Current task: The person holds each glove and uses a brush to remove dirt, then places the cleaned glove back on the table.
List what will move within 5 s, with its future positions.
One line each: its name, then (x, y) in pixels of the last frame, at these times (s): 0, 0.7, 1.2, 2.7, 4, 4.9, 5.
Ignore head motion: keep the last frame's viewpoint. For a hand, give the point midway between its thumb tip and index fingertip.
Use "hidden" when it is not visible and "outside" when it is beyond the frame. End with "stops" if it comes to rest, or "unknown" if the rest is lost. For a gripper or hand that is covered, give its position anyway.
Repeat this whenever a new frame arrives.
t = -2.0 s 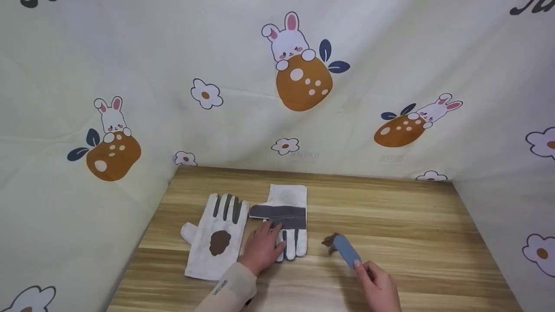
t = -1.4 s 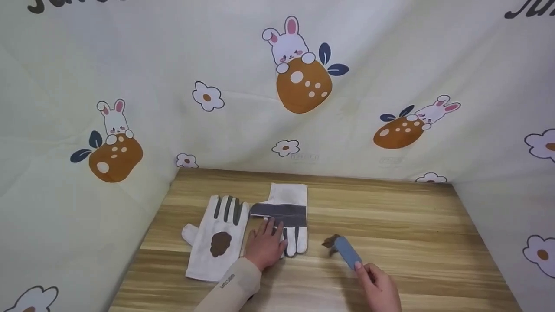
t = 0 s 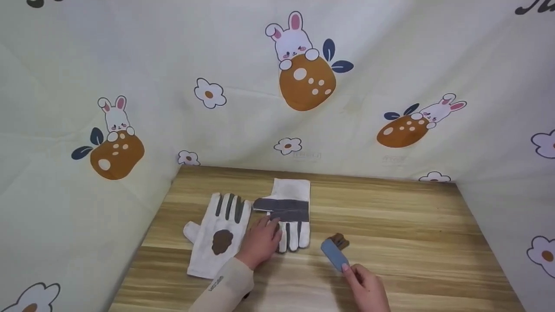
white work glove with green finger sides: (218, 236) (218, 236) (218, 236) (220, 237) (221, 240) (227, 244) (228, 244)
blue cleaning brush: (337, 258) (334, 256) (332, 254) (329, 255) (324, 254) stops
left hand: (276, 227) (262, 229) (240, 233) (190, 236) (205, 243) (211, 246) (211, 246)
right hand: (341, 272) (338, 269) (336, 269) (334, 269) (329, 268) stops

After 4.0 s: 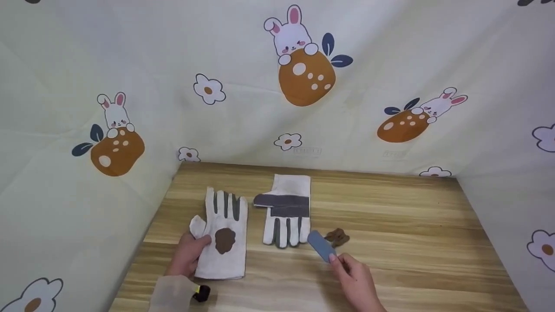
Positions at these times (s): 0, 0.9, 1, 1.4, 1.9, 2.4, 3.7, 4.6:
white work glove with green finger sides: (222, 236) (228, 239) (228, 239) (232, 238) (237, 237) (243, 236) (282, 237) (291, 238)
blue cleaning brush: (324, 249) (321, 250) (320, 250) (319, 248) (315, 248) (313, 247) (312, 247) (308, 249)
flat brown mud patch: (225, 240) (230, 243) (231, 243) (235, 241) (241, 240) (248, 240) (286, 242) (295, 238)
left hand: (206, 238) (212, 241) (212, 242) (214, 240) (220, 238) (228, 237) (266, 236) (276, 234)
right hand: (329, 263) (326, 264) (325, 264) (325, 262) (320, 262) (319, 261) (317, 261) (313, 262)

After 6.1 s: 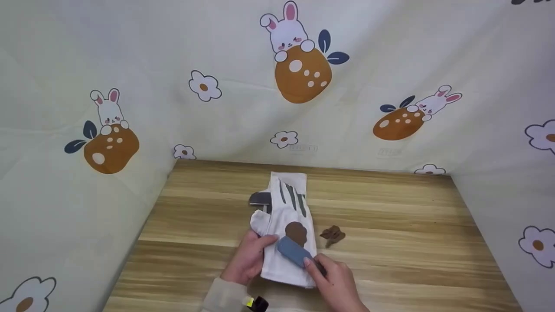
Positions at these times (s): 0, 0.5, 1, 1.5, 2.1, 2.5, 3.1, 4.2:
blue cleaning brush: (298, 255) (303, 252) (310, 246) (295, 257) (301, 255) stops
right hand: (304, 267) (309, 263) (317, 260) (303, 268) (308, 265) stops

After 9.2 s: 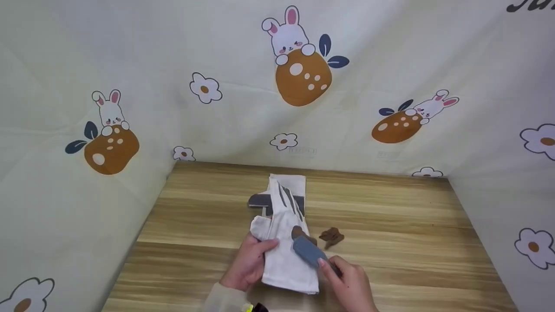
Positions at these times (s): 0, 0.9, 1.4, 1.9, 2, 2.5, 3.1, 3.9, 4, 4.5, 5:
flat brown mud patch: (301, 234) (303, 236) (304, 236) (310, 238) (310, 238) (307, 238) (311, 239) (316, 235) (316, 235) (313, 236) (319, 236)

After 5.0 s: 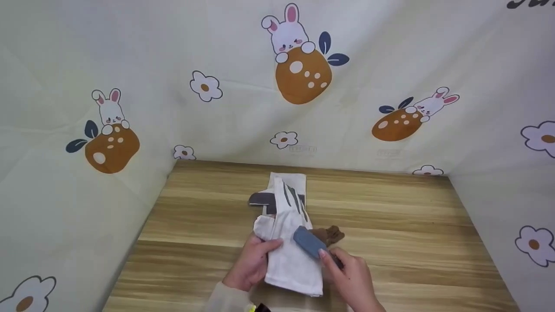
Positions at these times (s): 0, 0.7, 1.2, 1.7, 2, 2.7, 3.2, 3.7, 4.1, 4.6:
blue cleaning brush: (313, 246) (320, 248) (322, 248) (314, 252) (308, 247) (318, 247) (319, 251) (315, 245) (320, 245) (325, 246)

